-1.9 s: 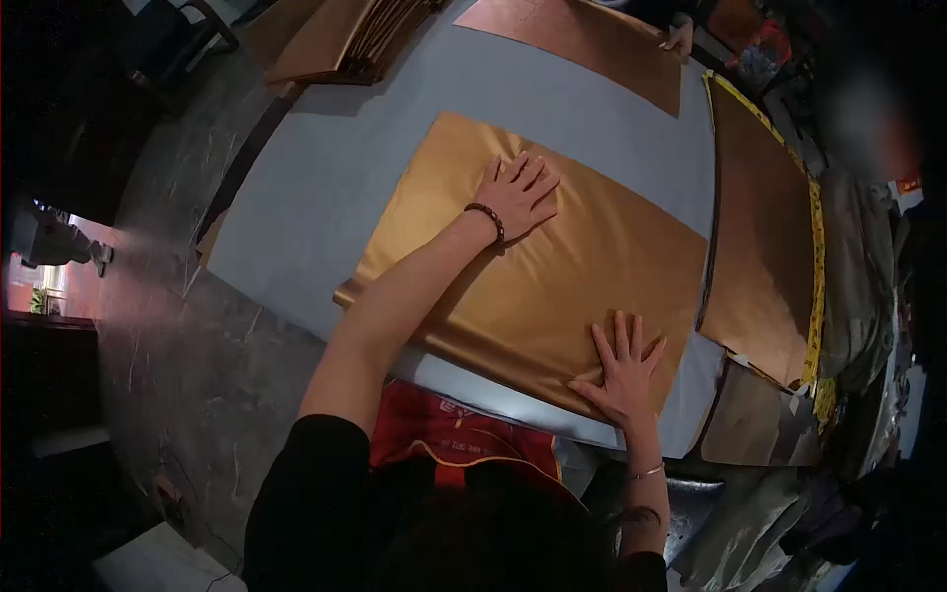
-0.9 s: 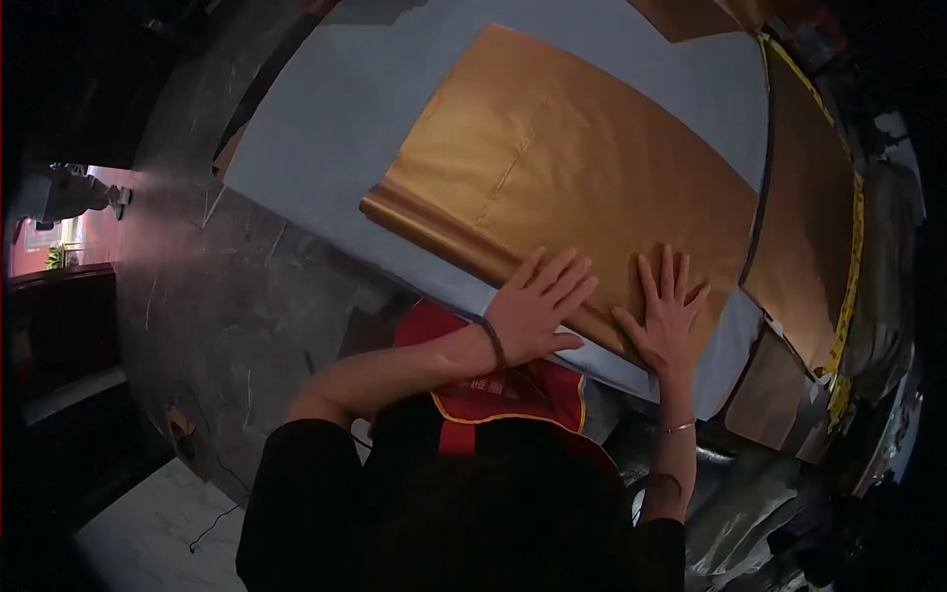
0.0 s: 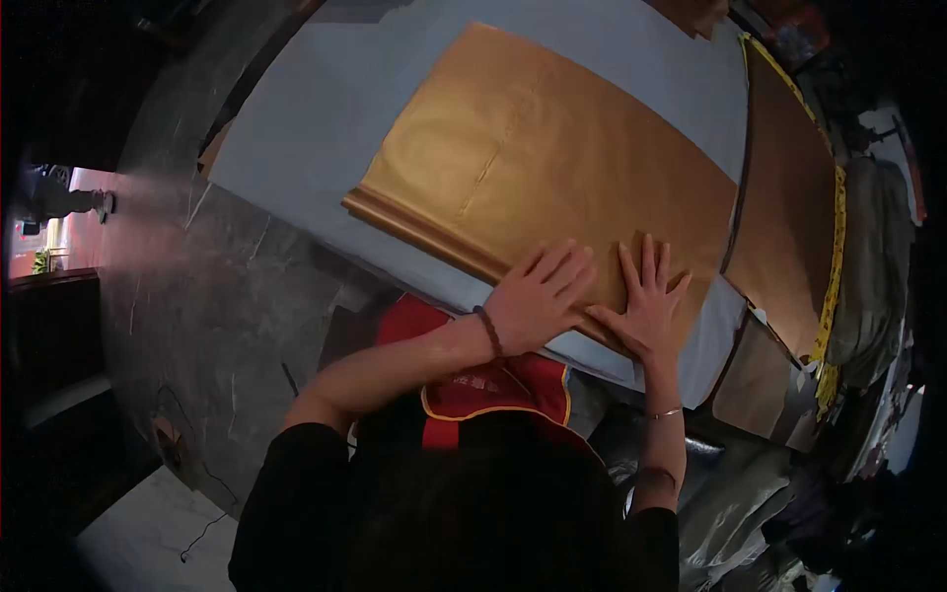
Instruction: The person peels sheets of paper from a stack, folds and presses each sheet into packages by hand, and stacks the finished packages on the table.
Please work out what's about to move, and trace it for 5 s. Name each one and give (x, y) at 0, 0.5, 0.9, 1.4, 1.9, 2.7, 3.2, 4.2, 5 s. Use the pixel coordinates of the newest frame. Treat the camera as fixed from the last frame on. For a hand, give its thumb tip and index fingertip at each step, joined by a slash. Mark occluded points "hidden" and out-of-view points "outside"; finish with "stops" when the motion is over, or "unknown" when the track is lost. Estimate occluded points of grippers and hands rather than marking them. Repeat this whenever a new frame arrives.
gold paper sheet: (550, 184) (561, 183) (597, 197) (613, 200) (723, 156) (583, 229) (586, 244) (557, 226) (526, 209)
left hand: (574, 321)/(585, 265) (368, 216)/(353, 181) (614, 106)/(625, 81) (645, 129)/(642, 112) (741, 57)/(750, 46) (523, 308)/(527, 306) (526, 308)/(531, 308) (474, 176)/(477, 132) (406, 119)/(399, 120)
right hand: (589, 306)/(626, 246) (588, 311)/(624, 249) (593, 311)/(627, 253) (597, 311)/(627, 255) (815, 262)/(862, 284) (685, 373)/(681, 349) (637, 381)/(658, 363) (646, 373)/(665, 356) (651, 371)/(667, 355)

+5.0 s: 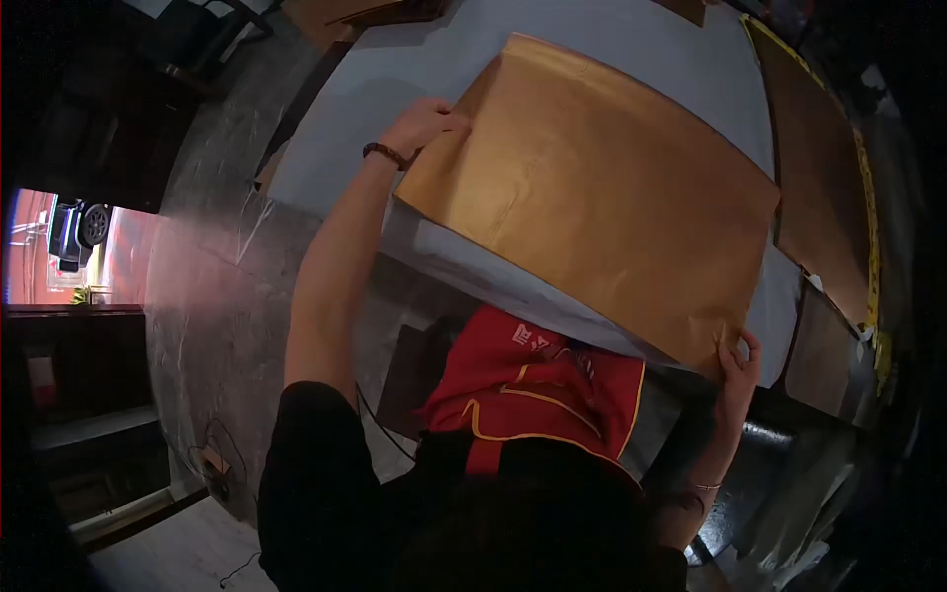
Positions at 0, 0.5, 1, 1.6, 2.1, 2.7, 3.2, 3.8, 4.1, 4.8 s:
gold paper sheet: (592, 192) (571, 192) (601, 178) (598, 180) (599, 181) (622, 201) (602, 176) (590, 169) stops
left hand: (468, 120)/(460, 124) (413, 149)/(409, 146) (485, 120)/(478, 92) (636, 118)/(622, 84) (639, 106)/(623, 78) (640, 112)/(628, 83) (641, 108)/(628, 76) (623, 105)/(625, 75) (636, 105)/(628, 73) (640, 102)/(625, 73)
right hand: (727, 345)/(739, 328) (723, 319)/(735, 299) (723, 318)/(733, 300) (722, 323)/(735, 305) (719, 326)/(728, 313) (722, 322)/(725, 312) (668, 155)/(682, 130) (624, 88)/(637, 70) (649, 103)/(668, 92) (654, 123)/(666, 100)

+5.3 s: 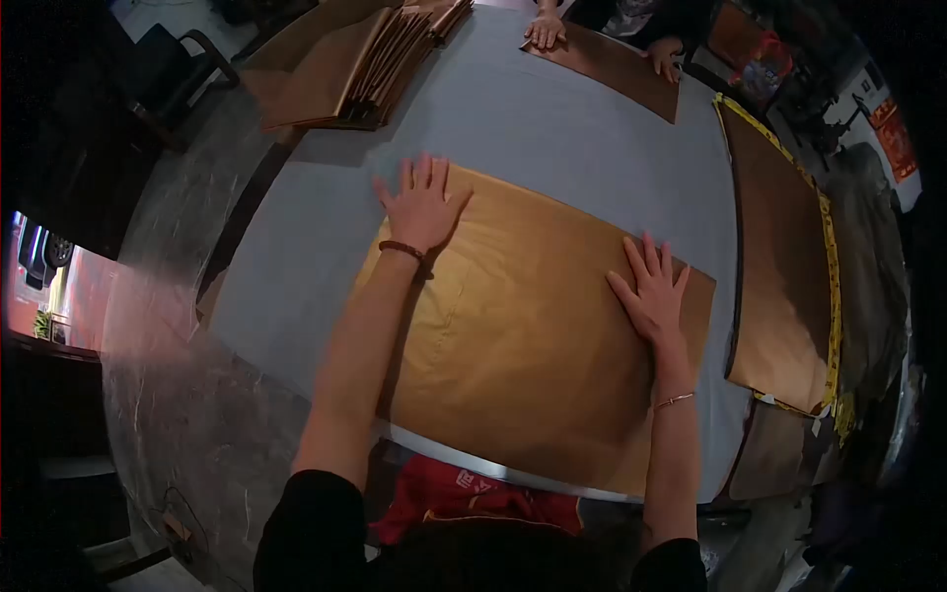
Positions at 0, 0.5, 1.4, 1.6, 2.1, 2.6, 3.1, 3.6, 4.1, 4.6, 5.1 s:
gold paper sheet: (533, 326) (509, 314) (491, 342) (533, 335) (558, 334) (565, 338) (573, 335) (563, 339) (622, 274) (653, 398) (542, 353)
left hand: (467, 189)/(438, 158) (614, 303)/(604, 249) (328, 354)/(297, 317) (528, 294)/(523, 241) (465, 181)/(468, 151) (473, 182)/(478, 169) (458, 173)/(456, 170) (453, 161)/(451, 157) (406, 77)/(428, 68) (216, 271)/(220, 262) (333, 381)/(339, 377)

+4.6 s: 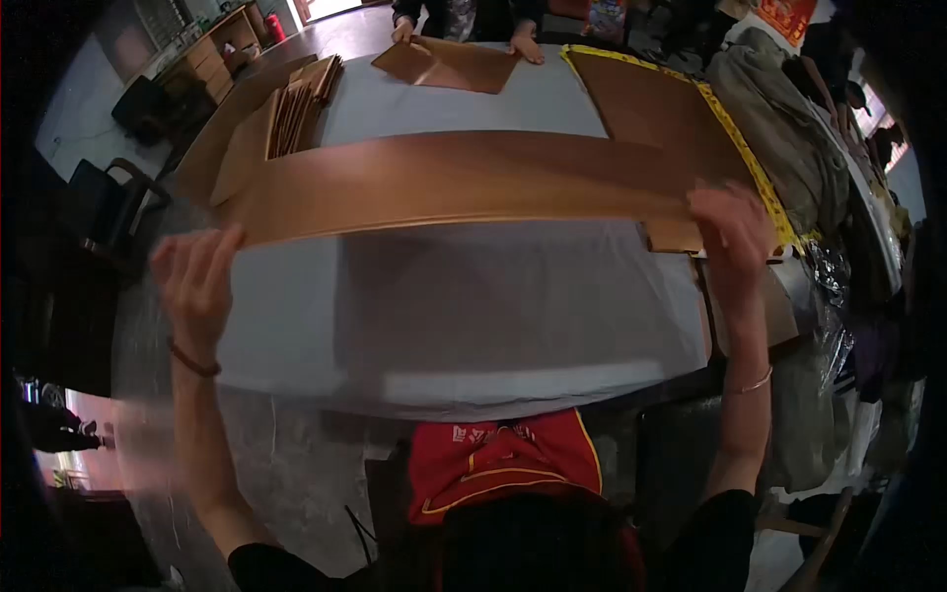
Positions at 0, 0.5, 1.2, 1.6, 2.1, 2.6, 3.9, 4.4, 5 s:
gold paper sheet: (466, 181) (469, 271) (451, 288) (463, 275) (487, 267) (433, 262) (447, 266) (438, 274) (431, 295)
left hand: (227, 243)/(231, 227) (323, 362)/(327, 354) (437, 369)/(435, 343) (493, 279)/(479, 246) (530, 279)/(518, 247) (413, 228)/(432, 228) (419, 257)/(405, 223) (391, 272)/(362, 238) (388, 290)/(359, 239)
right hand: (699, 209)/(697, 206) (619, 363)/(611, 356) (647, 356)/(641, 343) (624, 349)/(623, 333) (644, 321)/(642, 300) (455, 350)/(427, 320) (550, 345)/(537, 317) (540, 346)/(518, 320) (505, 405)/(497, 381)

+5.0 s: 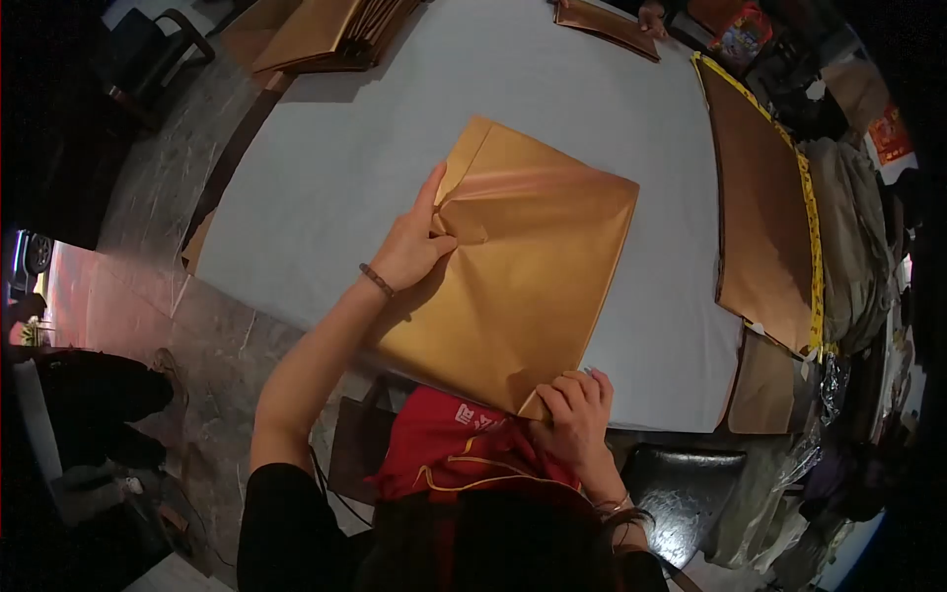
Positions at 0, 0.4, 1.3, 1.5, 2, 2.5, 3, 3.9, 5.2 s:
gold paper sheet: (506, 266) (510, 277) (498, 286) (496, 291) (484, 297) (487, 295) (485, 297) (473, 296) (467, 303)
left hand: (453, 238)/(438, 163) (456, 212)/(443, 162) (441, 218)/(455, 178) (437, 221)/(450, 180) (431, 224)/(439, 196) (433, 218)/(447, 200) (443, 221)/(451, 209) (436, 223)/(452, 210) (429, 229)/(443, 212)
right hand: (537, 413)/(542, 389) (472, 445)/(484, 414) (650, 265)/(650, 255) (654, 273)/(653, 263) (630, 291)/(627, 286) (630, 291)/(629, 286) (632, 291)/(630, 286) (560, 261)/(564, 236) (463, 254)/(469, 203)

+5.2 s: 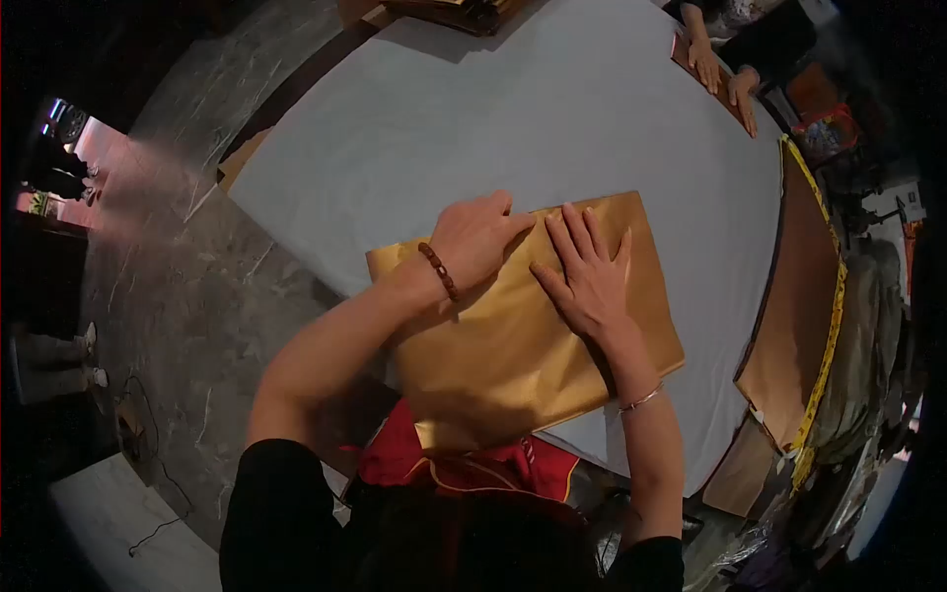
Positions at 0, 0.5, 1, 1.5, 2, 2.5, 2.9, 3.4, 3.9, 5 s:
gold paper sheet: (525, 318) (516, 319) (511, 324) (509, 308) (522, 282) (537, 249) (553, 250) (579, 260) (592, 267) (597, 270)
left hand: (512, 232)/(530, 218) (381, 253)/(396, 229) (371, 252)/(384, 220) (363, 254)/(370, 233) (422, 276)/(433, 247) (426, 296)/(426, 241) (422, 284)/(428, 243) (525, 303)/(549, 268) (515, 305)/(545, 269) (524, 308)/(553, 271)
right hand: (537, 267)/(556, 217) (536, 268)/(554, 218) (537, 266)/(555, 217) (550, 256)/(571, 211) (579, 235)/(604, 202) unknown

